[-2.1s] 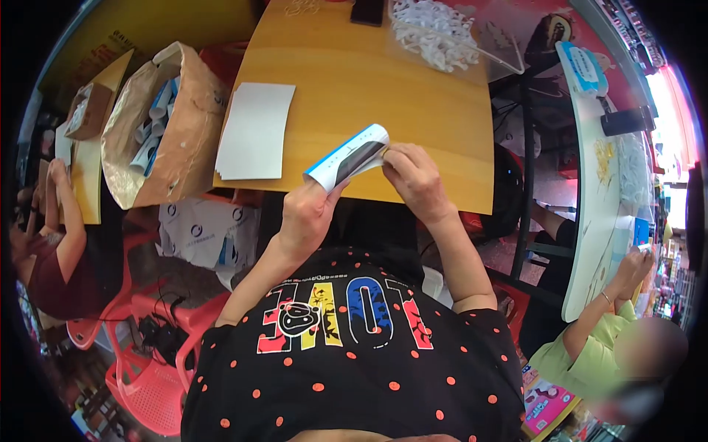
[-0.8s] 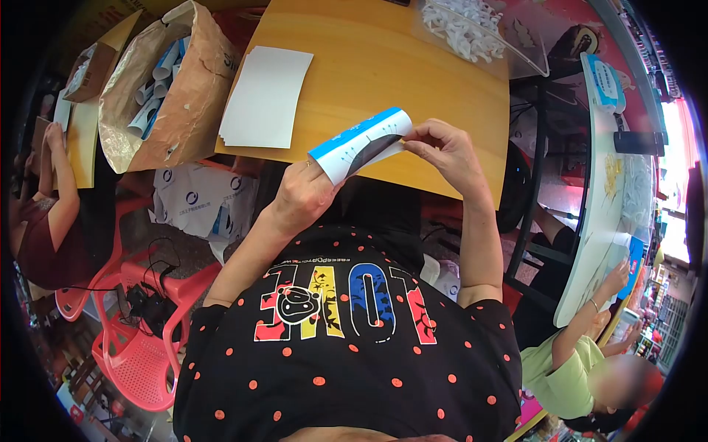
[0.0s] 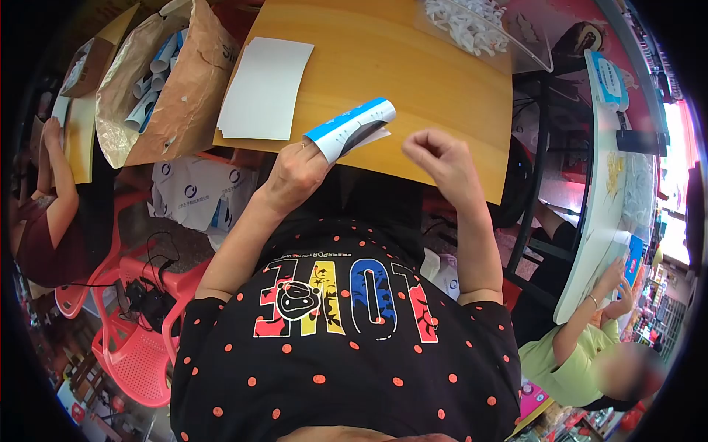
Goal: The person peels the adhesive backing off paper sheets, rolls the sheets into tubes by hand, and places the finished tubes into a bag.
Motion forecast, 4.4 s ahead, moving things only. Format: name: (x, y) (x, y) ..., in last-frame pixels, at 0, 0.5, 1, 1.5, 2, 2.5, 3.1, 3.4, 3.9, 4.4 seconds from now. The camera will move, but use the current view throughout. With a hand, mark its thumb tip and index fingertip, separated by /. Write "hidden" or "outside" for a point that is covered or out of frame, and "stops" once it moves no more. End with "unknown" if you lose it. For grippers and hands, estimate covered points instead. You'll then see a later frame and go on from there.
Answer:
printed umbrella paper sleeve: (350, 129) (356, 136) (360, 126) (345, 121) (330, 115) (347, 127) (347, 138) (343, 137) (332, 138) (325, 139)
white adhesive backing strip: hidden hidden (351, 175) outside hidden hidden hidden hidden hidden hidden
left hand: (332, 156)/(339, 142) (336, 160)/(341, 149) (336, 152)/(346, 138) (322, 131)/(334, 123) (306, 121)/(317, 114) (324, 134)/(333, 124) (329, 145)/(334, 138) (345, 148)/(337, 136) (331, 140)/(326, 134) (323, 140)/(315, 132)
right hand: (408, 146)/(410, 150) (397, 139)/(398, 139) (362, 201)/(367, 201) outside (402, 103)/(406, 97) (391, 122)/(399, 127) (370, 138)/(365, 126) (362, 138)/(364, 132) (365, 132)/(357, 127) (366, 139)/(366, 126)

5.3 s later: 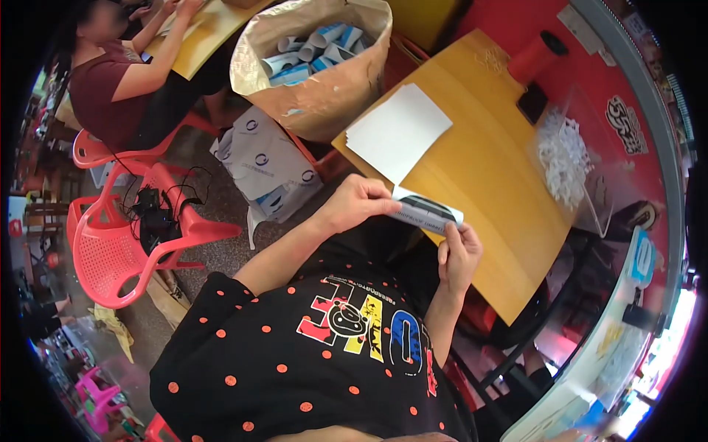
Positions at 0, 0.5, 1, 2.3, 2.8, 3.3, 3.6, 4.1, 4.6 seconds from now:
printed umbrella paper sleeve: (426, 211) (283, 49) (290, 61) hidden hidden hidden hidden hidden hidden
printed umbrella paper sleeve: (400, 131) (400, 131) (400, 131) (404, 218) (423, 213) (429, 213) (424, 212) stops
left hand: (396, 206)/(391, 209) (282, 88)/(274, 72) (305, 155)/(305, 146) (392, 217)/(417, 210) (399, 203)/(423, 197) (411, 217)/(420, 211) (407, 212)/(420, 207) (412, 214)/(418, 206) (411, 216)/(421, 212)
right hand: (451, 224)/(447, 224) (461, 215)/(453, 209) (397, 184)/(406, 162) (457, 242)/(455, 240) (465, 225)/(463, 221) (467, 232)/(469, 234) (463, 227)/(465, 231) (457, 227)/(459, 225) (458, 229)/(460, 224)

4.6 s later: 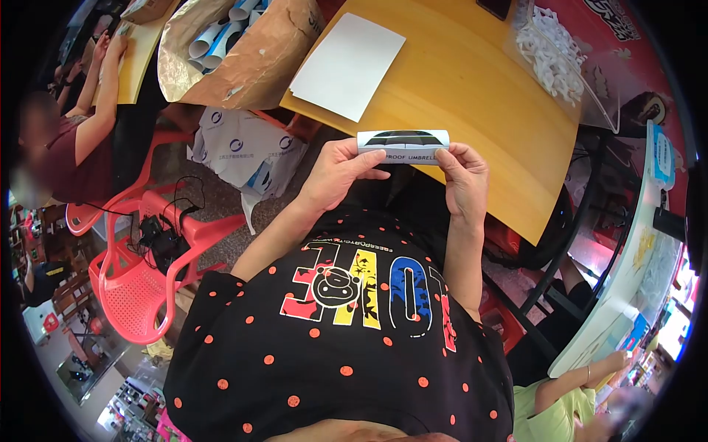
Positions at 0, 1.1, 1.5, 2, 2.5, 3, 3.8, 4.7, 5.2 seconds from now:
printed umbrella paper sleeve: (403, 147) (390, 147) (384, 143) (380, 136) (400, 110) (394, 113) (401, 123) (394, 131) (392, 125)
left hand: (379, 153)/(390, 145) (377, 149)/(383, 141) (372, 145)/(377, 138) (374, 152)/(371, 137) (397, 133)/(397, 119) (394, 133)/(392, 121) (401, 144)/(400, 131) (384, 151)/(386, 132) (379, 144)/(383, 129)
right hand: (442, 152)/(442, 146) (428, 149)/(427, 145) (422, 146)/(421, 140) (424, 162)/(425, 157) (443, 136)/(447, 136) (438, 135)/(443, 135) (439, 140)/(445, 133) (433, 143)/(434, 146) (437, 154)/(437, 155)

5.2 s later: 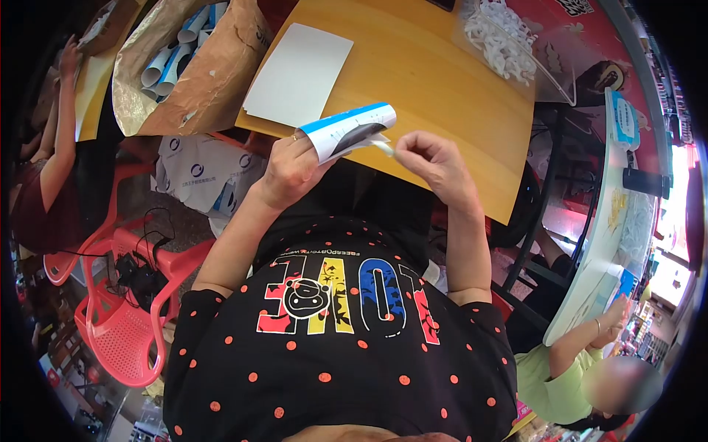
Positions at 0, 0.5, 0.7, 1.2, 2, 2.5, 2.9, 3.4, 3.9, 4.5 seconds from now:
printed umbrella paper sleeve: (347, 131) (346, 127) (348, 126) (329, 117) (340, 112) (349, 119) (343, 122) (341, 123) (345, 123) (351, 120)
white adhesive backing strip: (382, 145) (339, 163) (272, 259) hidden hidden hidden hidden hidden hidden hidden
left hand: (336, 152)/(338, 137) (339, 149)/(338, 133) (344, 145)/(343, 131) (312, 118)/(315, 111) (330, 117)/(331, 107) (345, 126)/(342, 117) (341, 127)/(337, 119) (339, 128)/(334, 120) (328, 120)/(335, 120) (313, 120)/(317, 121)
right hand: (395, 154)/(396, 155) (352, 181)/(346, 175) (317, 259)/(303, 255) (535, 26)/(544, 18) (386, 106)/(391, 98) (361, 122)/(364, 111) (355, 123)/(358, 114) (359, 122)/(357, 116) (365, 118)/(361, 115) (382, 112)/(370, 114)

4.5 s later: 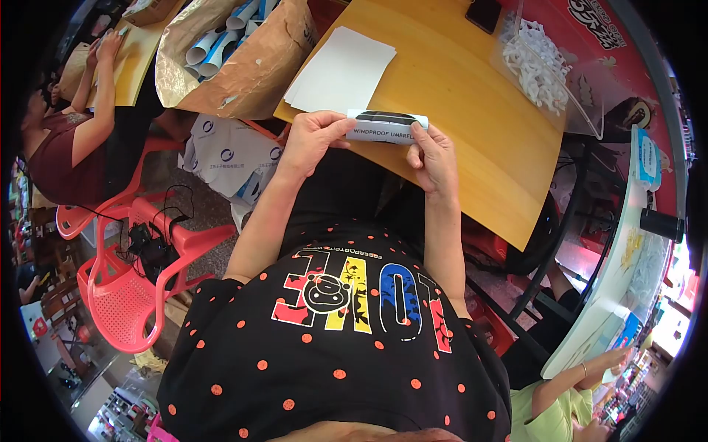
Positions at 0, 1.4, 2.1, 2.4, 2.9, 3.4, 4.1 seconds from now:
printed umbrella paper sleeve: (387, 127) (341, 100) (362, 133) (335, 120) (225, 14) stops
printed umbrella paper sleeve: (341, 73) (341, 73) (341, 73) (341, 73) (341, 73) (327, 84) (365, 200)
left hand: (352, 120)/(355, 122) (281, 98)/(289, 101) (301, 140)/(303, 138) (274, 131)/(277, 129) (230, 106)/(208, 85) (276, 134)/(284, 132) (338, 195)/(360, 189)
right hand: (418, 123)/(407, 123) (421, 129)/(419, 110) (404, 135)/(400, 136) (407, 134)/(401, 123) (344, 128)/(348, 100) (354, 130)/(348, 119) (421, 216)/(419, 213)

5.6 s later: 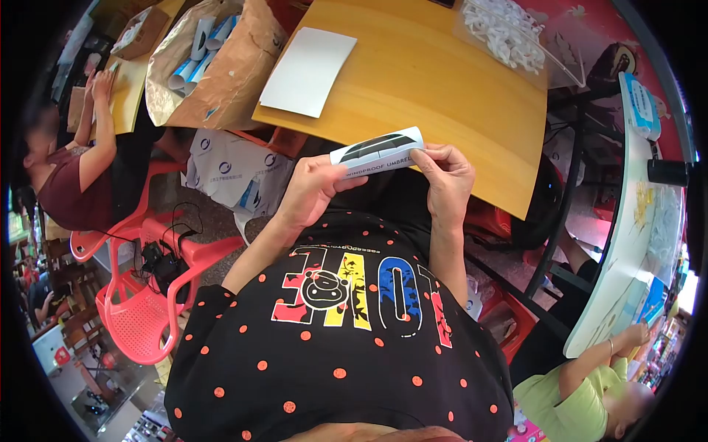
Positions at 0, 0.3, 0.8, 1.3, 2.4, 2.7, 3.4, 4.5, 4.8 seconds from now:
printed umbrella paper sleeve: (377, 152) (392, 132) (333, 131) (311, 125) (321, 126) (322, 123) (318, 121) (331, 94) (340, 78)
left hand: (346, 166)/(360, 155) (362, 150)/(372, 141) (330, 143)/(344, 134) (322, 140)/(333, 135) (327, 141)/(338, 134) (332, 143)/(339, 135) (323, 137)/(333, 134) (331, 130)/(331, 115) (344, 116)/(342, 104)
right hand: (417, 152)/(422, 153) (426, 143)/(431, 140) (397, 137)/(398, 134) (382, 127)/(384, 126) (382, 129)/(380, 124) (383, 125)/(382, 122) (377, 128)/(376, 124) (387, 130)/(388, 125) (395, 112)/(395, 104)

